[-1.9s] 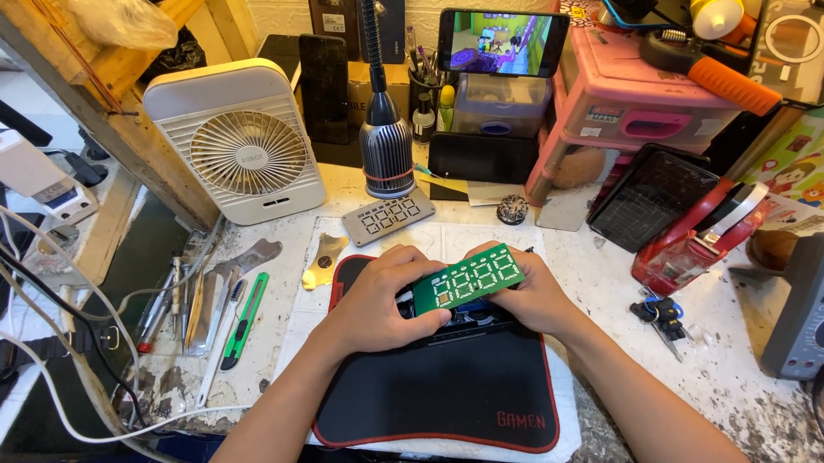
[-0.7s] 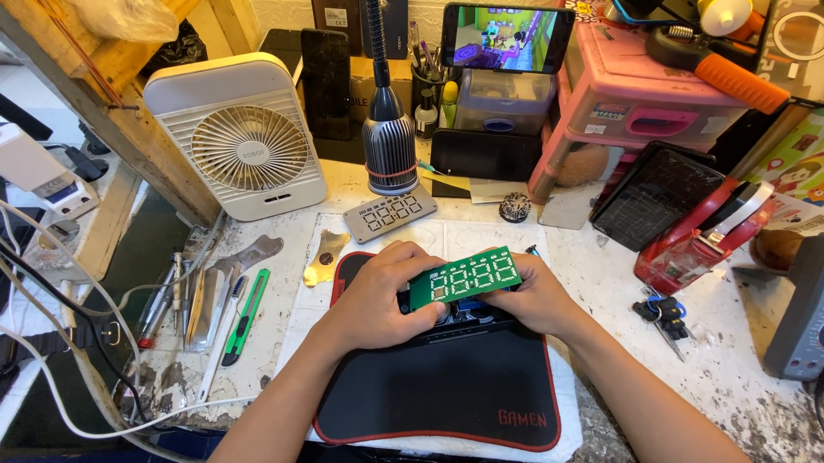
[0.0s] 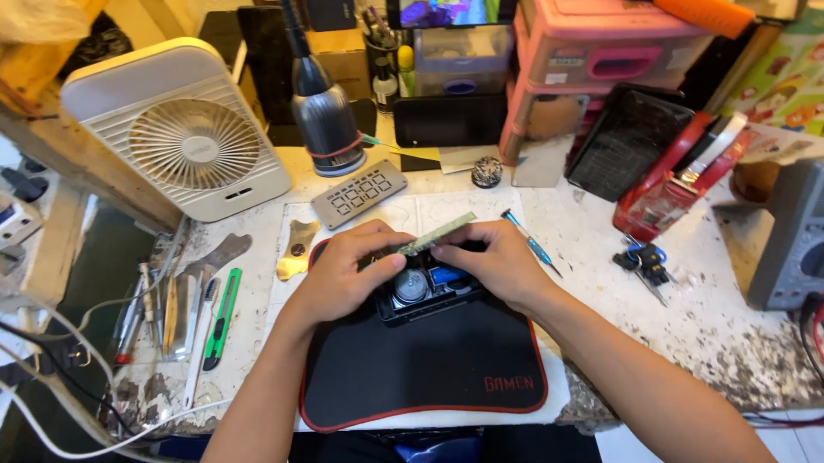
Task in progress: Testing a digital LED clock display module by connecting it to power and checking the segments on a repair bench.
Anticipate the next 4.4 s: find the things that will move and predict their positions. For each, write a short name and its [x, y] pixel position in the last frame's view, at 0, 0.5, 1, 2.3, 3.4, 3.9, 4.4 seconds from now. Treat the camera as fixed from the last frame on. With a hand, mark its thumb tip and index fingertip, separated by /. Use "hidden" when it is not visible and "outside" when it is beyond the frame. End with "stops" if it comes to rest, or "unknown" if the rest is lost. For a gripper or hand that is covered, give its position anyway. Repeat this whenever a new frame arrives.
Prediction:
green LED clock circuit board: [435, 234] [438, 238] [438, 238] [438, 246] [439, 255] stops
white power cable: [80, 454] [172, 423] [180, 419] [225, 406] outside stops
left hand: [402, 258]/[416, 237] [404, 258]/[420, 241] [407, 261]/[423, 240] [412, 275]/[424, 244] [416, 294]/[411, 240] stops
right hand: [433, 256]/[433, 248] [429, 252]/[428, 245] [433, 252]/[432, 244] [432, 256]/[430, 250] [441, 276]/[440, 254] stops

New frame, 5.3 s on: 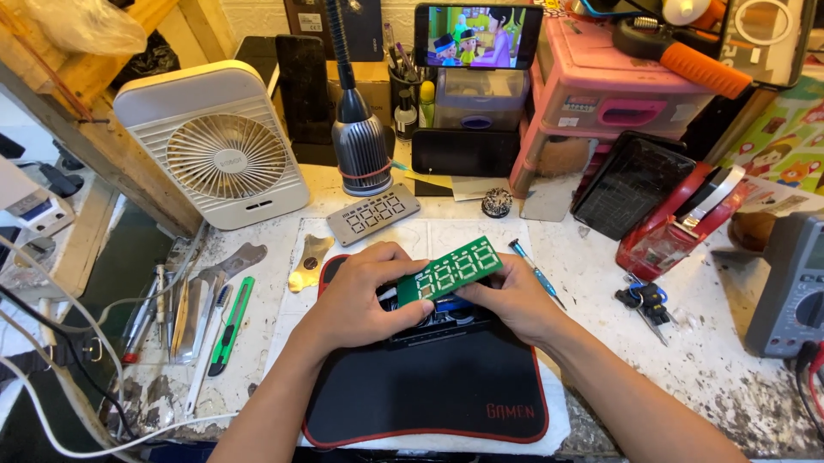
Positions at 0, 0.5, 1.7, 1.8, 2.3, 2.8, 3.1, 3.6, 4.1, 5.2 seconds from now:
green LED clock circuit board: [449, 273] [456, 261] [447, 278] [447, 276] [448, 276] [447, 277] [446, 277] [435, 292] stops
white power cable: [84, 454] [136, 444] [81, 458] [79, 460] [82, 461] [81, 461] outside [83, 462] [72, 462] outside
left hand: [429, 306]/[428, 264] [419, 275]/[428, 269] [432, 318]/[428, 270] [432, 316]/[428, 269] [432, 317]/[428, 270] [432, 317]/[428, 268] [430, 316]/[426, 269] [419, 330]/[414, 268] [420, 336]/[414, 274] [373, 297]/[374, 290]
right hand: [454, 292]/[447, 271] [444, 276]/[440, 270] [446, 287]/[442, 286] [445, 287]/[442, 286] [445, 288]/[443, 289] [444, 287]/[442, 288] [445, 290]/[441, 287] [479, 327]/[473, 229] [438, 327]/[429, 271] [438, 320]/[435, 265]

